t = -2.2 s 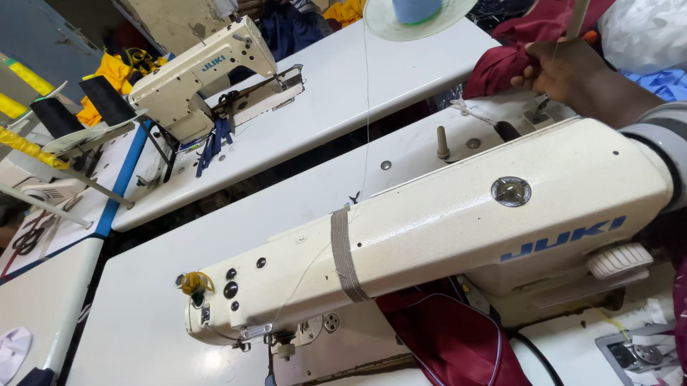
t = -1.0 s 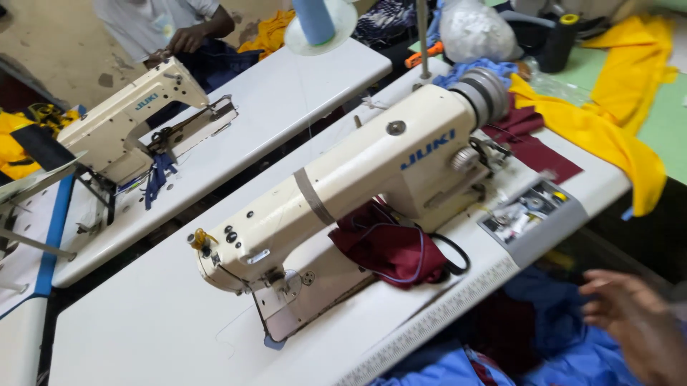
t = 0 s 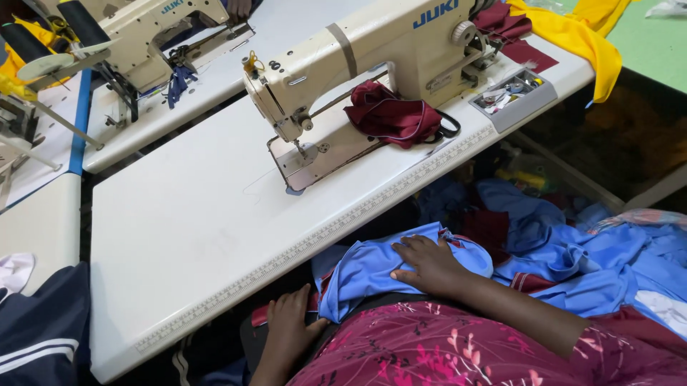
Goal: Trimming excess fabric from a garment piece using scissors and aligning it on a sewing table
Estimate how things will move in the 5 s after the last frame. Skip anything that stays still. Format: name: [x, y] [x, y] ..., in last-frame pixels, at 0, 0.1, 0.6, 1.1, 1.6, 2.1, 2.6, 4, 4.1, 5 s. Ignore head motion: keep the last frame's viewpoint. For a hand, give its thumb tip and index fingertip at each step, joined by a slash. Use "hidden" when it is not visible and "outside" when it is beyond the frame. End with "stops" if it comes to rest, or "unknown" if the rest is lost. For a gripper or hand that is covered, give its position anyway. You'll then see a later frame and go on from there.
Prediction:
blue and maroon garment piece: [381, 270] [383, 270] [366, 285] [365, 282] [364, 283] [352, 287] [354, 278] [306, 251] [306, 253] [329, 255]
left hand: [327, 322]/[308, 285] [327, 319]/[320, 272] [310, 339]/[303, 340] [333, 314]/[317, 324] [332, 314]/[316, 324] [311, 315]/[300, 329] [330, 315]/[321, 326] [260, 260]/[255, 263] [250, 269]/[254, 263] [306, 288]/[300, 304]
right hand: [394, 275]/[392, 245] [391, 283]/[388, 252] [383, 298]/[375, 272] [383, 278]/[383, 261] [378, 277]/[376, 257] [394, 268]/[398, 236] [390, 248]/[377, 244] [358, 239]/[362, 237] [361, 247]/[355, 238] [344, 256]/[333, 212]

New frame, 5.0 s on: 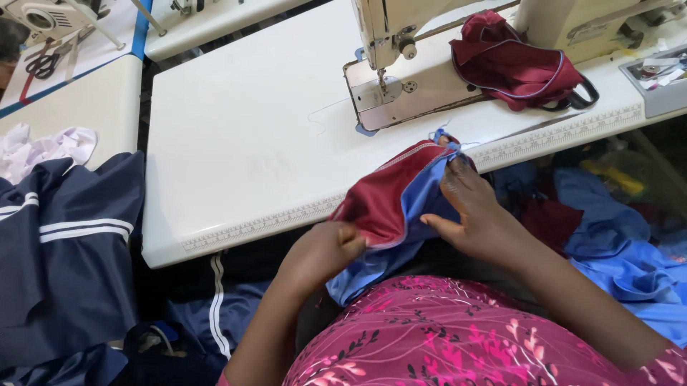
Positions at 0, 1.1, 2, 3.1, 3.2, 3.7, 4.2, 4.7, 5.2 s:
blue and maroon garment piece: [392, 209] [410, 215] [394, 212] [387, 211] [388, 212] [384, 222] [388, 221] [396, 223] [397, 223]
large black-handled scissors: [580, 94] [580, 94] [580, 94] [572, 111] [575, 137] [472, 224] [468, 222] [462, 223] [464, 228]
left hand: [369, 241]/[356, 255] [395, 193]/[402, 181] [362, 173]/[362, 170] [356, 171]/[358, 163] [358, 170]/[358, 164] [372, 190]/[376, 166] [368, 185]/[380, 169] [386, 199]/[383, 185] [388, 200]/[386, 195]
right hand: [422, 219]/[426, 167] [445, 167]/[442, 167] [537, 143]/[545, 130] [564, 169]/[583, 178] [566, 182]/[581, 192] [477, 277]/[517, 266] [471, 273]/[513, 267] [465, 274]/[509, 266] [469, 282]/[515, 268]

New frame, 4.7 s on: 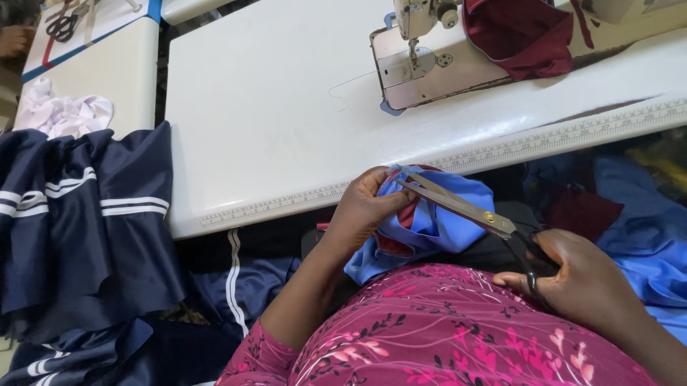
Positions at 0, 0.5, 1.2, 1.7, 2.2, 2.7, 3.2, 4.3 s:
large black-handled scissors: [494, 220] [496, 224] [489, 225] [479, 223] [506, 196] [478, 136] [457, 132] [501, 120]
left hand: [415, 194]/[412, 178] [417, 195]/[415, 189] [416, 193]/[404, 193] [426, 199]/[414, 201] [412, 195]/[409, 188] [388, 191]/[385, 181] [397, 187]/[401, 182] [397, 194]/[396, 184]
right hand: [494, 278]/[546, 273] [498, 287]/[552, 276] [494, 289]/[539, 275] [485, 285]/[524, 269] [492, 258]/[518, 253] [455, 204]/[467, 192] [439, 199]/[454, 188] [490, 185]/[501, 174]

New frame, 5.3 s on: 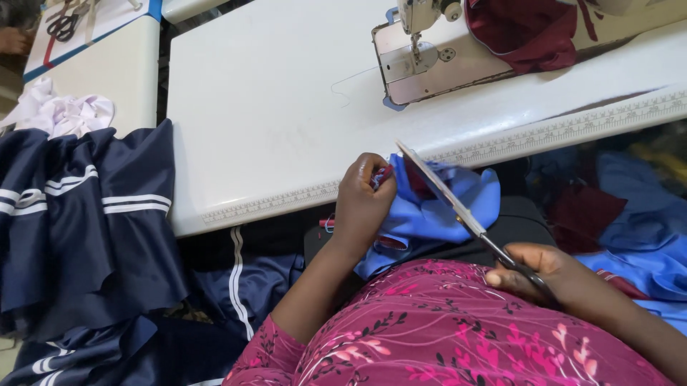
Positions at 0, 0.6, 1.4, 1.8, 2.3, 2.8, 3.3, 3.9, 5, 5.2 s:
blue and maroon garment piece: [424, 212] [424, 216] [404, 209] [403, 208] [400, 214] [400, 214] [430, 215] [426, 214] [415, 224] [415, 226]
large black-handled scissors: [470, 222] [504, 198] [486, 194] [469, 179] [471, 187] [494, 175] [470, 124] [531, 197] [526, 216] [527, 217]
frayed blue fabric scrap: hidden hidden hidden [377, 129] [360, 114] [329, 124] [302, 132] stops
left hand: [387, 179]/[387, 177] [428, 185]/[426, 191] [368, 131]/[372, 131] [374, 130]/[378, 132] [358, 113]/[358, 117] [371, 182]/[344, 112] [451, 173]/[432, 175] [418, 167]/[413, 163] [425, 197]/[420, 189] [411, 198]/[410, 187]
right hand: [485, 277]/[516, 286] [504, 260]/[523, 266] [499, 248]/[549, 242] [484, 228]/[528, 229] [493, 236]/[540, 222] [497, 229]/[542, 240] [459, 183]/[468, 170] [525, 265]/[569, 253] [537, 278]/[584, 275] [547, 278]/[601, 268]

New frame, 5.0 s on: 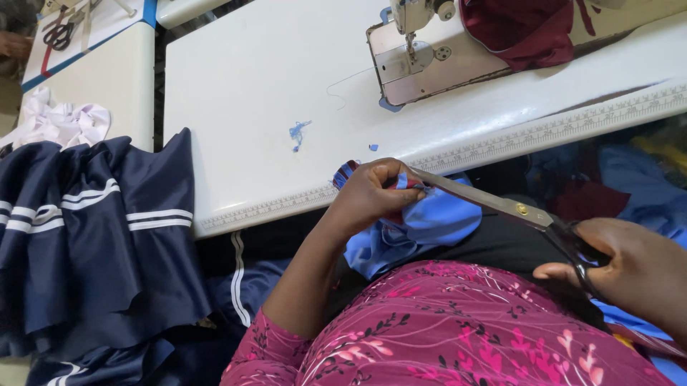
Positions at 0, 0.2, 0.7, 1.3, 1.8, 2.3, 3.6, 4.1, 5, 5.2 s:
blue and maroon garment piece: [413, 223] [413, 225] [415, 224] [414, 223] [413, 221] [420, 222] [434, 187] [418, 184] [389, 219] [391, 219]
large black-handled scissors: [526, 212] [527, 213] [525, 212] [518, 216] [523, 210] [513, 218] [622, 40] stops
left hand: [423, 196]/[418, 188] [409, 197]/[407, 186] [424, 198]/[397, 182] [414, 203]/[404, 195] [411, 185]/[410, 178] [410, 194]/[410, 191] [398, 162]/[398, 132] [380, 142]/[375, 140] [304, 178]/[297, 179] [295, 172]/[287, 174]
right hand: [539, 274]/[586, 270] [549, 274]/[603, 263] [547, 272]/[602, 265] [541, 270]/[585, 258] [544, 267]/[597, 260] [537, 274]/[577, 270] [477, 129]/[474, 133] [425, 218]/[413, 187] [501, 191]/[494, 182] [497, 193]/[496, 165]

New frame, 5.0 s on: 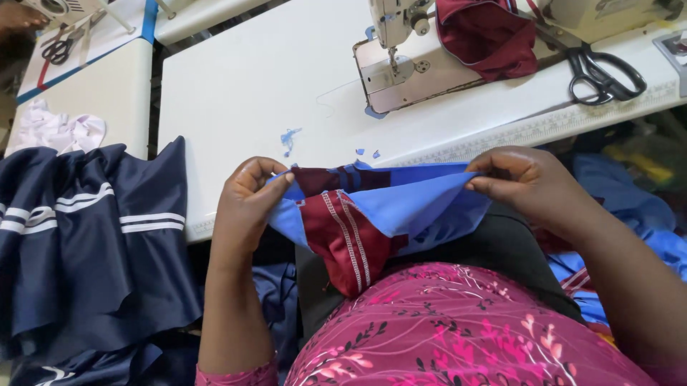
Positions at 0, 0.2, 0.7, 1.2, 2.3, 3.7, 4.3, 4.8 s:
blue and maroon garment piece: [370, 214] [372, 214] [369, 210] [368, 223] [373, 212] [362, 181] [352, 170] [352, 176]
left hand: [291, 176]/[285, 177] [283, 172]/[276, 173] [279, 167]/[272, 170] [294, 177]/[261, 196] [285, 174]/[265, 160] [342, 119]/[328, 125] [396, 149]/[362, 134] [406, 160]/[365, 135]
right hand: [472, 187]/[466, 180] [467, 189]/[466, 164] [466, 176]/[464, 171] [464, 181]/[467, 176] [456, 177]/[456, 176] [405, 153]/[402, 146] [402, 149]/[398, 143] [591, 98]/[592, 71]

